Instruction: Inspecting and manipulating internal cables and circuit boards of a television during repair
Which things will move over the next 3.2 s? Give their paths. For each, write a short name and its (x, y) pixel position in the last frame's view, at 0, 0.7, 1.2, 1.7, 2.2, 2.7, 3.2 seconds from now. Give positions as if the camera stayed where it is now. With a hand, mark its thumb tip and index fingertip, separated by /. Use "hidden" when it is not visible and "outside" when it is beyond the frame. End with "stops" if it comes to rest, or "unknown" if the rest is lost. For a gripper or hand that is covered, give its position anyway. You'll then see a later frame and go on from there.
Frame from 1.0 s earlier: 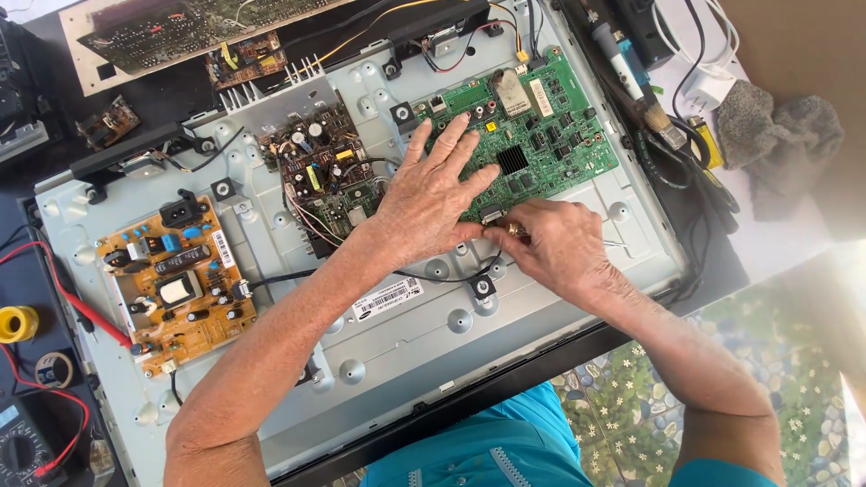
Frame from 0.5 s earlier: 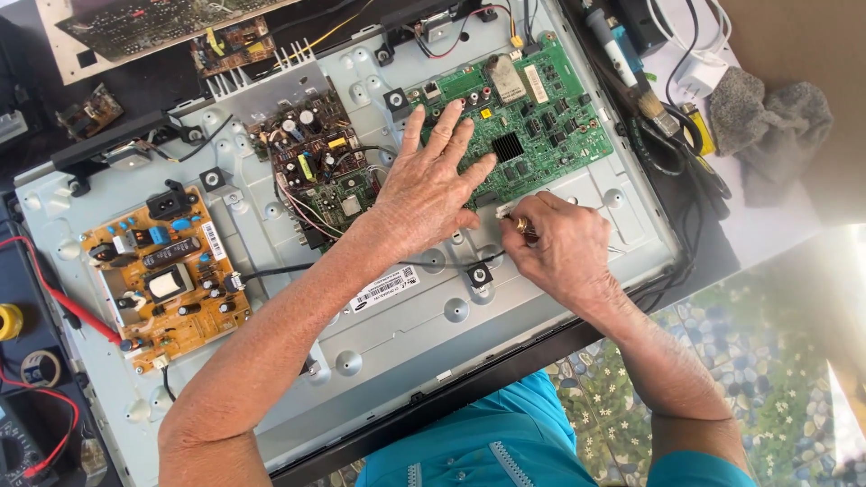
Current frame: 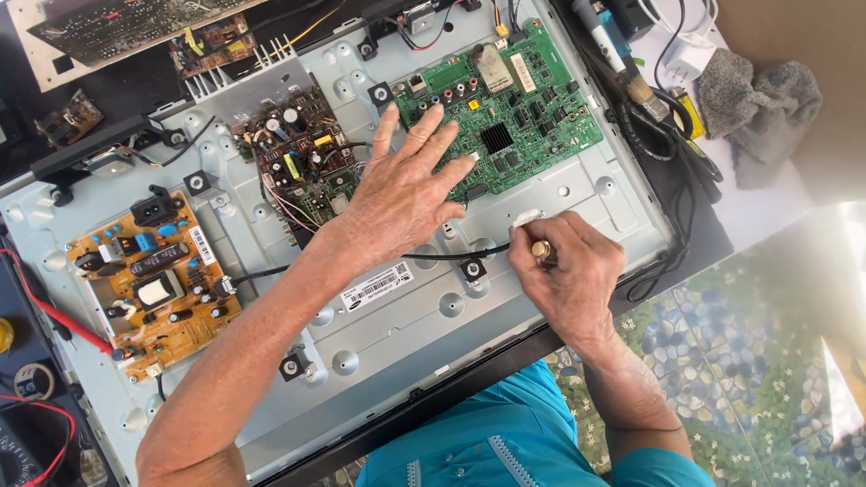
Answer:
black cable with white connector: (409, 256) (398, 297) stops
clear-handled tester screwdriver: (541, 250) (552, 296) (620, 242) (588, 208) (580, 203) stops
left hand: (463, 217)/(467, 166) (413, 273)/(426, 216) (395, 308)/(395, 272) (396, 334)/(390, 299) (421, 270)/(418, 205) (461, 198)/(445, 146) (453, 200)/(450, 154)
right hand: (518, 230)/(524, 244) (525, 293)/(530, 293) (637, 286)/(632, 265) (590, 223)/(574, 214) (594, 109)/(601, 90) (556, 78)/(570, 55) (567, 48)/(565, 66)

